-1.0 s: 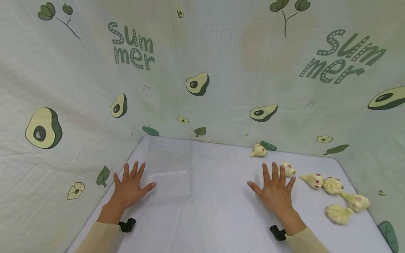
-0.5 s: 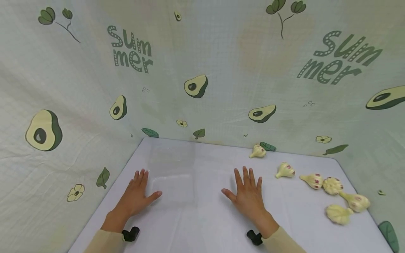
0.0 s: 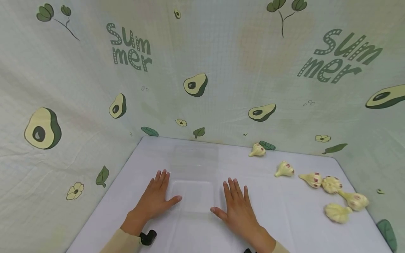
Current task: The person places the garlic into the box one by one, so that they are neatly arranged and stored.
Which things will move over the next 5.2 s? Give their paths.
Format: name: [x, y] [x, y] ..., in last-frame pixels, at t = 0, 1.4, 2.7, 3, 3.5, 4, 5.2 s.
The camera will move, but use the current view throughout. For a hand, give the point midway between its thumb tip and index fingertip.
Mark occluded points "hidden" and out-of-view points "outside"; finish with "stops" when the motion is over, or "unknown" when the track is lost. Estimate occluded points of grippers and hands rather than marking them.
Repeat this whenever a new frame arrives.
clear plastic clamshell box: [194, 179] [220, 176] stops
left hand: [174, 187] [201, 178] [194, 176] stops
right hand: [220, 198] [244, 193] unknown

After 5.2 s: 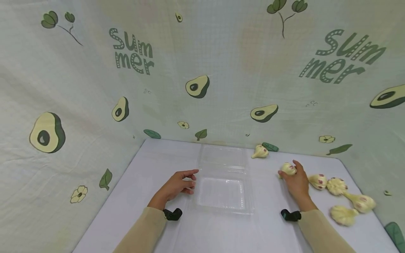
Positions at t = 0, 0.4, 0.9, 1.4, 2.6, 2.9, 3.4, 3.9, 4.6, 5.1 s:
garlic bulb: [289, 169] [287, 170] [284, 169] [281, 170] [272, 173] [269, 171] [256, 170] [235, 168] [213, 178] [209, 182]
right hand: [292, 168] [292, 171] [287, 170] [283, 170] [275, 172] [273, 170] [261, 170] [238, 168] [214, 177] [210, 182]

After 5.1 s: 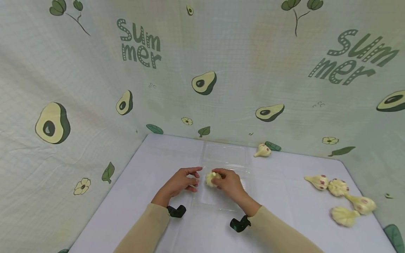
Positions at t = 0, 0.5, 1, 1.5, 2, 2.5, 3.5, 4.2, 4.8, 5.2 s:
right hand: [213, 178] [211, 180] [211, 179] [212, 180] [211, 179] [214, 177] [261, 154] [266, 148] [264, 151] [264, 152]

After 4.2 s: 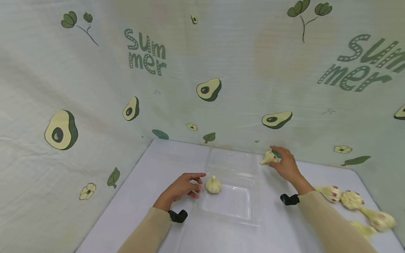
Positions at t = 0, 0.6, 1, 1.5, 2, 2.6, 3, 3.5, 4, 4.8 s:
garlic bulb: [270, 158] [269, 158] [269, 159] [271, 160] [271, 160] [272, 161] [270, 162] [268, 168] [264, 171] [256, 176]
right hand: [274, 156] [271, 158] [271, 160] [273, 160] [273, 159] [274, 161] [275, 163] [273, 166] [270, 170] [262, 173]

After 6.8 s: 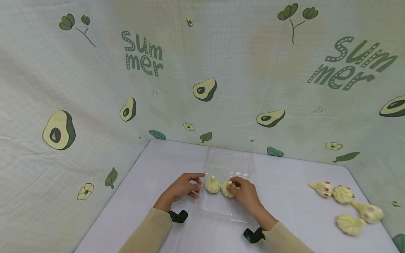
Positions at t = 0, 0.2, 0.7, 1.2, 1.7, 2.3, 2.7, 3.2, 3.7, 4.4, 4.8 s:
garlic bulb: [350, 225] [350, 225] [350, 225] [350, 225] [350, 225] [350, 225] [350, 225] [350, 225] [350, 225] [348, 220] [336, 210]
right hand: [230, 187] [230, 188] [230, 188] [231, 187] [235, 182] [270, 176] [297, 181] [329, 191] [372, 215] [353, 222] [341, 211]

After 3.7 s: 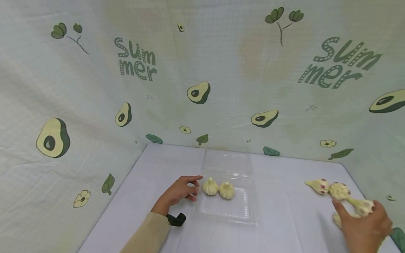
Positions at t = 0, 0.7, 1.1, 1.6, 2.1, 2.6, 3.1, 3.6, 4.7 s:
garlic bulb: [338, 220] [343, 216] [331, 207] [317, 202] [301, 193] [280, 185] [270, 182] [263, 180] [245, 187]
right hand: [367, 211] [350, 218] [337, 208] [327, 200] [311, 191] [288, 183] [278, 180] [272, 178] [251, 186]

